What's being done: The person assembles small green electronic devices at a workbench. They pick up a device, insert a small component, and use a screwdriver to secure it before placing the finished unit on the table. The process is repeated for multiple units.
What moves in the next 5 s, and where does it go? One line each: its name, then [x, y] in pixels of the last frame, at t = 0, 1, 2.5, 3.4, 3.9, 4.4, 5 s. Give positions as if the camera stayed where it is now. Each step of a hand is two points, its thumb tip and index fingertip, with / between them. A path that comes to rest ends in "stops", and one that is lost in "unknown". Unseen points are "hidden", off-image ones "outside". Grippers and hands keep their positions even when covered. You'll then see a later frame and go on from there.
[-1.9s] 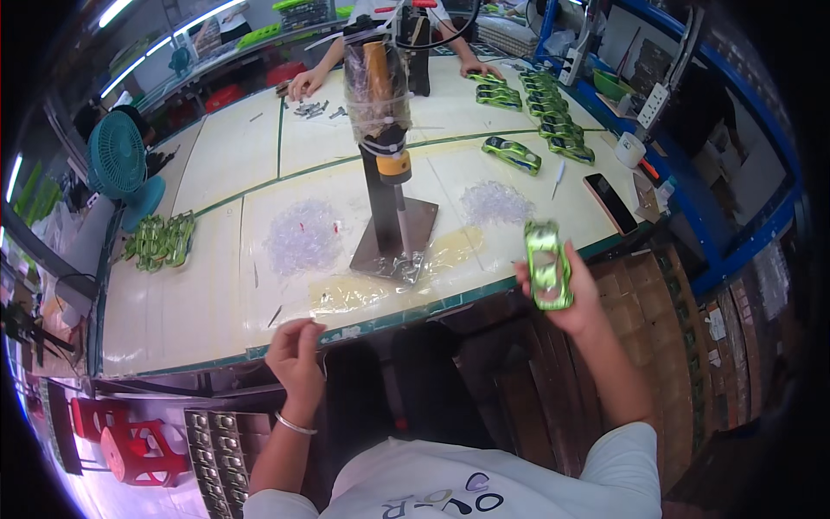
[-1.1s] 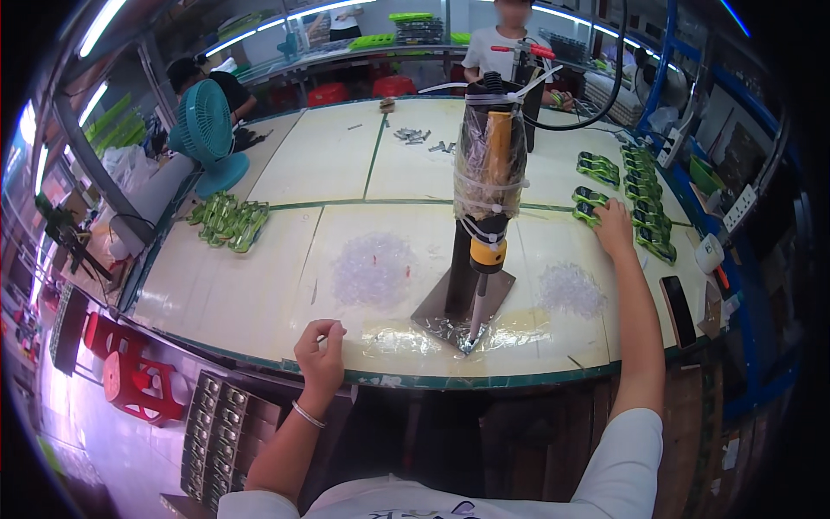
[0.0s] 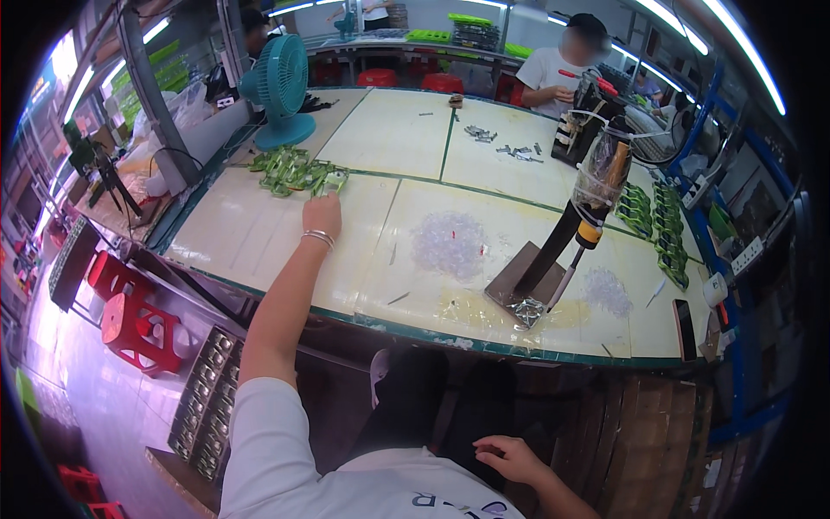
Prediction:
green toy car shell: [329, 184] [477, 426] [532, 426] [504, 404] [475, 430] [475, 436] [469, 439]
left hand: [335, 207]/[328, 203] [407, 281]/[408, 282] [512, 434]/[524, 415] [490, 407]/[498, 380] [452, 396]/[468, 401] [456, 406]/[468, 414] unknown
right hand: [480, 456]/[475, 445] [479, 421]/[473, 401] [502, 447]/[548, 401] [484, 429]/[521, 386] [584, 304]/[592, 295] [589, 297]/[587, 298] [594, 299]/[597, 294]

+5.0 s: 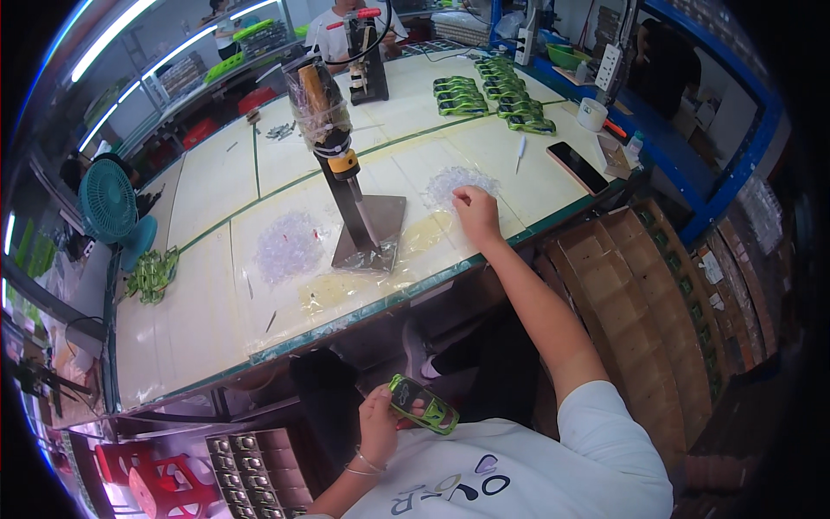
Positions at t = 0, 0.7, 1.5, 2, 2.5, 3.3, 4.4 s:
green toy car shell: [423, 398] [421, 404] [424, 403] [422, 405] [422, 406] [428, 367] [423, 341]
right hand: [456, 201]/[456, 195] [462, 218]/[463, 219] [470, 231]/[465, 226] [476, 227]/[478, 228] [475, 231]/[477, 230] [446, 341]/[446, 342] [424, 370]/[429, 309]

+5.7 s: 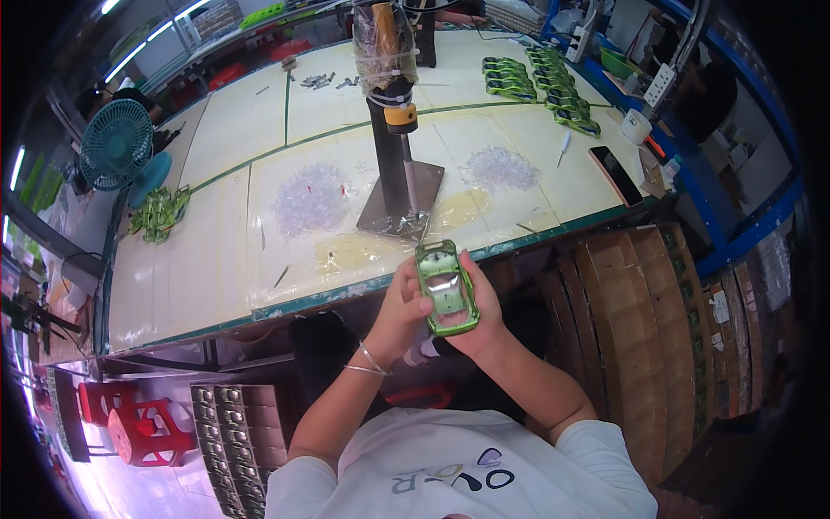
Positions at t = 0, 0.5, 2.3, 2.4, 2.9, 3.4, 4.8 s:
green toy car shell: [446, 288] [445, 254] [453, 243] [457, 242] [460, 238] [461, 238] [438, 331]
left hand: [432, 301]/[433, 254] [425, 264]/[427, 219] [440, 314]/[400, 228] [444, 319]/[399, 227] [449, 325]/[402, 225] [452, 327]/[402, 225] [404, 353]/[412, 286]
right hand: [464, 253]/[426, 259] [468, 214]/[419, 221] [463, 210]/[424, 230] [465, 208]/[422, 228] [471, 207]/[418, 226] [472, 207]/[420, 228] [443, 354]/[434, 289]

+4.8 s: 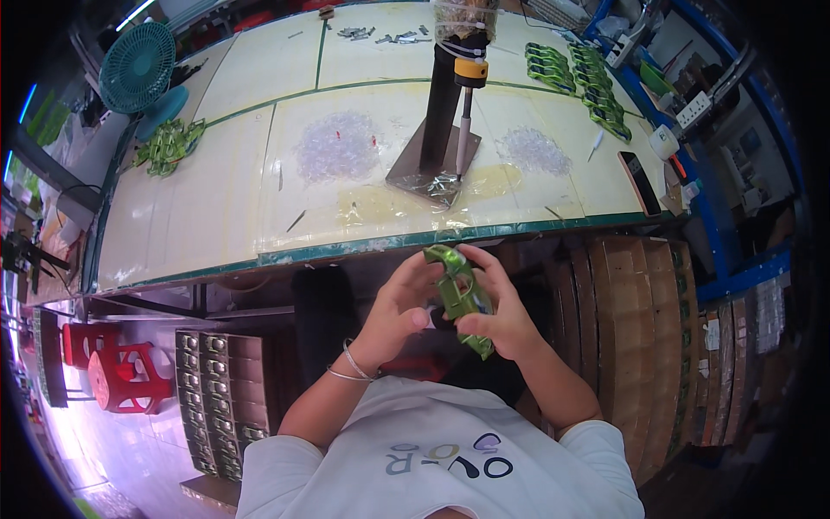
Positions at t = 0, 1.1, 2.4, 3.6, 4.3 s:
green toy car shell: [462, 298] [580, 169] hidden hidden hidden
left hand: [430, 316]/[438, 249] [307, 233]/[305, 225] [250, 167]/[235, 149] [277, 181]/[280, 174] [285, 197]/[285, 193]
right hand: [466, 323]/[461, 256] [576, 173]/[575, 154] [578, 138]/[571, 114] [437, 332]/[418, 311] [452, 328]/[436, 312]

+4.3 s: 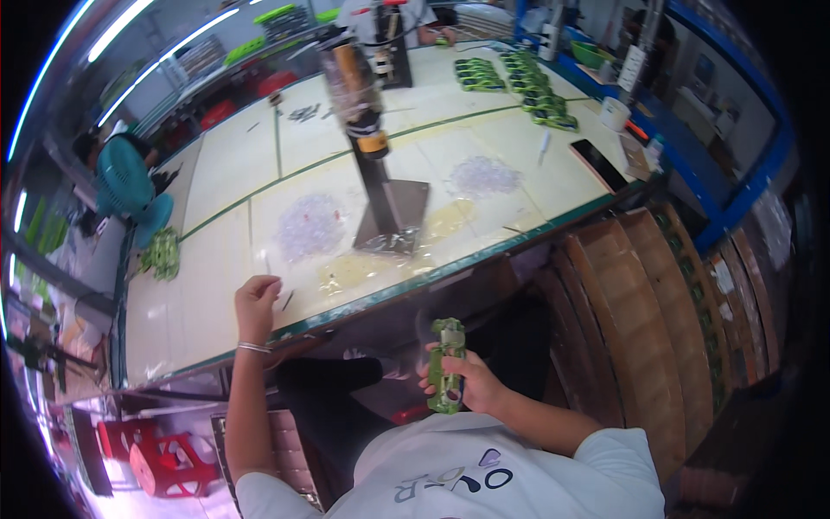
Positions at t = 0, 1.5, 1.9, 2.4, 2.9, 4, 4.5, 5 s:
green toy car shell: [446, 366] [429, 331] [431, 325] [422, 370] [424, 385] [436, 390] stops
left hand: [275, 282]/[275, 278] [410, 358]/[411, 331] [429, 362]/[418, 320] [381, 354]/[394, 341] [386, 364]/[402, 356] [402, 370]/[416, 360] stops
right hand: [444, 361]/[430, 350] [429, 356]/[429, 300] [428, 354]/[434, 302] [430, 356]/[430, 322] [478, 190]/[478, 185] [489, 186]/[489, 178] [491, 177]/[493, 176] [497, 206]/[496, 207]

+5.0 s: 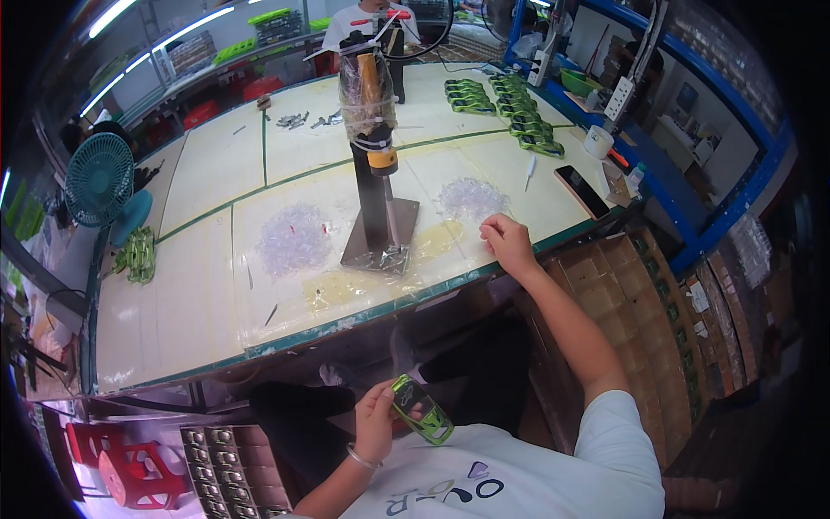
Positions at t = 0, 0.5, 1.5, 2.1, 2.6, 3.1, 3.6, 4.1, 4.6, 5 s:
green toy car shell: [421, 410] [420, 411] [418, 412] [426, 399] [422, 388] [425, 381] [429, 380] [432, 385] [430, 383] [422, 352]
right hand: [484, 228]/[483, 229] [484, 220]/[476, 221] [493, 232]/[489, 231] [484, 305]/[479, 301] [471, 319]/[468, 322] [441, 350]/[440, 353] [445, 350]/[441, 351] [444, 355]/[442, 349] [442, 349]/[431, 353] [422, 383]/[434, 318]

